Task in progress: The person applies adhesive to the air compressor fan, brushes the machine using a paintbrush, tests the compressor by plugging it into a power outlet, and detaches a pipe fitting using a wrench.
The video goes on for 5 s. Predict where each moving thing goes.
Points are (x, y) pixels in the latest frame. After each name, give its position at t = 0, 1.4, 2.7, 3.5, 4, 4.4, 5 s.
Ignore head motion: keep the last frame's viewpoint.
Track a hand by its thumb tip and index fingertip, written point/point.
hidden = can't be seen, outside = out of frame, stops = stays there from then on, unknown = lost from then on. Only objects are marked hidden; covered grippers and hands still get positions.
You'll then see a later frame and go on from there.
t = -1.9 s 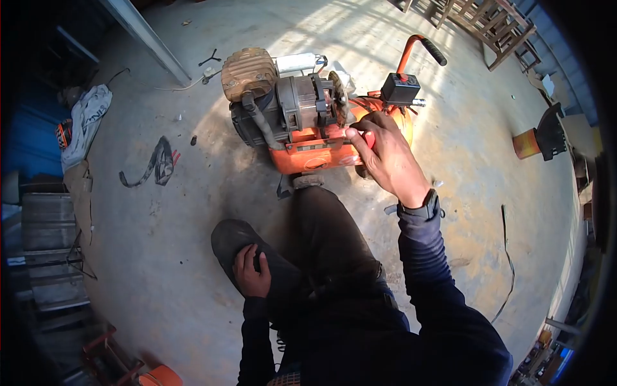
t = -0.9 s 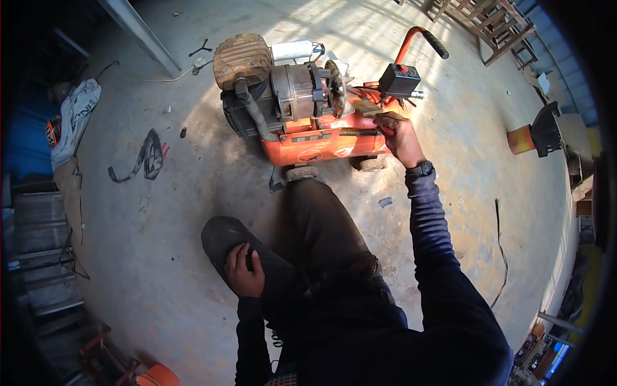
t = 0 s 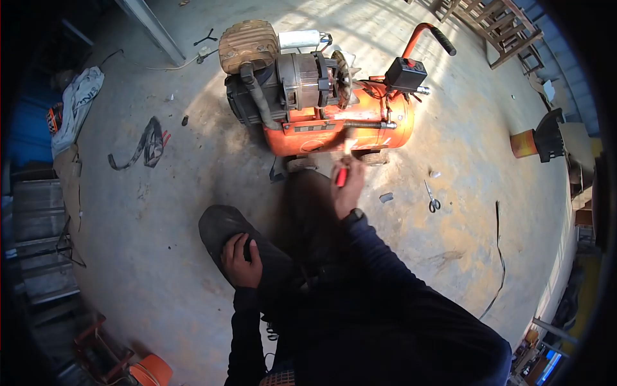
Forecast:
paintbrush with red-tipped handle: (345, 159) (443, 132) (321, 224) stops
left hand: (252, 241)/(247, 235) (255, 253)/(248, 247) outside/(334, 373) (522, 13)/(508, 9) outside outside (389, 32)/(409, 59)
right hand: (336, 163)/(343, 160) (444, 138)/(441, 144) (574, 238)/(567, 242) (570, 118)/(568, 123) outside/(498, 0) outside outside

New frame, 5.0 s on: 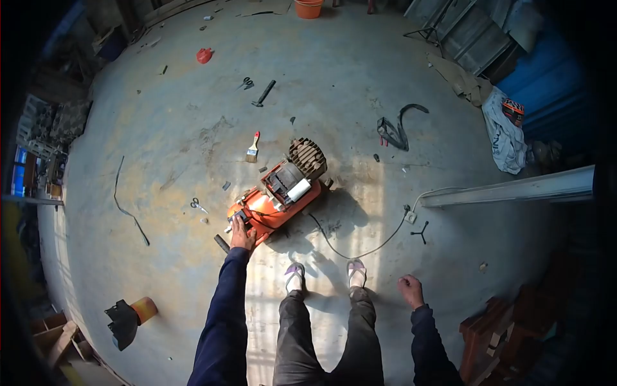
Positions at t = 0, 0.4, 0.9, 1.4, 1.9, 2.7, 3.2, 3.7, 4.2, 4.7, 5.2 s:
black power plug with cord: (407, 207) (407, 207) (405, 207) (412, 225) (410, 216) (411, 216) (403, 228) stops
left hand: (255, 231)/(238, 216) (252, 218)/(236, 212) (244, 221)/(234, 215) (223, 211)/(215, 204) (227, 214)/(222, 209) (238, 215)/(234, 214) (238, 215)/(235, 215) (262, 210)/(264, 208) (255, 229)/(259, 223) (238, 214)/(230, 212) (240, 214)/(236, 213)
right hand: (401, 280)/(400, 283) (402, 224)/(402, 226) (402, 209)/(405, 205) (411, 224)/(412, 225) (409, 215)/(412, 217) (412, 215)/(415, 219) (392, 233)/(391, 234) (404, 269)/(395, 249) (411, 238)/(397, 230) (403, 229)/(397, 213) (404, 217)/(389, 217)

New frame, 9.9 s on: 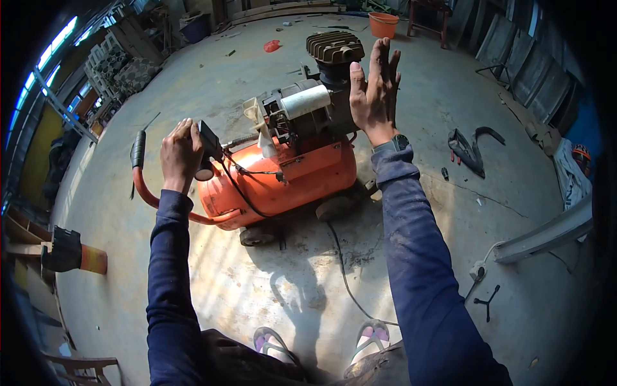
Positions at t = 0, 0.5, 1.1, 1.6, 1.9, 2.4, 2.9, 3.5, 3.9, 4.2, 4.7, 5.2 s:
right hand: (352, 65)/(381, 40) (360, 55)/(390, 31) (408, 43)/(426, 24) (409, 32)/(413, 19) (355, 57)/(369, 31) (346, 72)/(354, 43) (370, 74)/(355, 51) (370, 75)/(355, 51) (404, 59)/(397, 39) (367, 65)/(354, 45) (367, 68)/(356, 55) (376, 60)/(366, 44)

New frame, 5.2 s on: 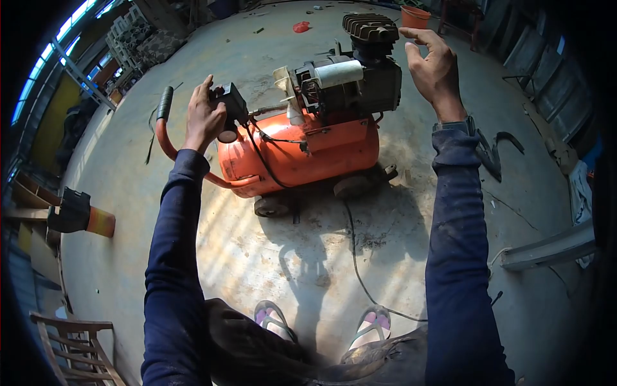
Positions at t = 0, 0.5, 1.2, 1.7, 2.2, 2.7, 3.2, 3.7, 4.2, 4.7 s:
black power plug with cord: (488, 269) (488, 269) (488, 269) (488, 269) (487, 271) (486, 273) (478, 270) (480, 271) (441, 262) (445, 259)
left hand: (219, 100)/(214, 78) (219, 88)/(217, 82) (223, 84)/(219, 83) (225, 87)/(222, 86) (255, 66)/(250, 46) (429, 250)/(444, 244) (456, 297)/(474, 273) (462, 293)/(474, 272) (315, 271)/(320, 263) (69, 309)/(79, 303)

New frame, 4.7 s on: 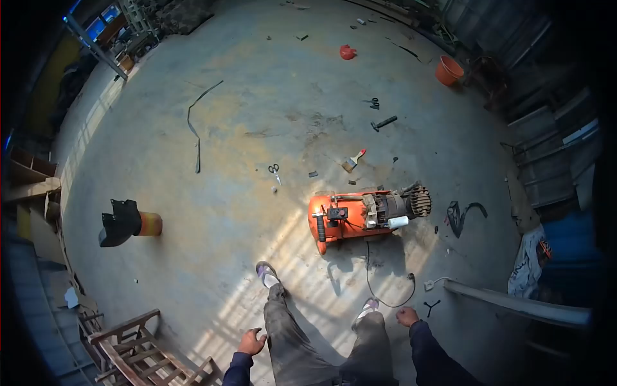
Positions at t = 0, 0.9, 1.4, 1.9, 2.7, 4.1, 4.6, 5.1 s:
left hand: (267, 336)/(261, 328) (203, 127)/(206, 125) (275, 52)/(280, 52) (321, 44)/(327, 46) (401, 69)/(400, 72) (389, 198)/(390, 201) (387, 198)/(385, 207) (381, 201)/(388, 212)
right hand: (397, 312)/(398, 315) (312, 256)/(306, 259) (244, 225)/(240, 227) (255, 159)/(252, 158) (362, 142)/(357, 142) (344, 186)/(341, 187) (358, 194)/(357, 199) (356, 201)/(355, 208)

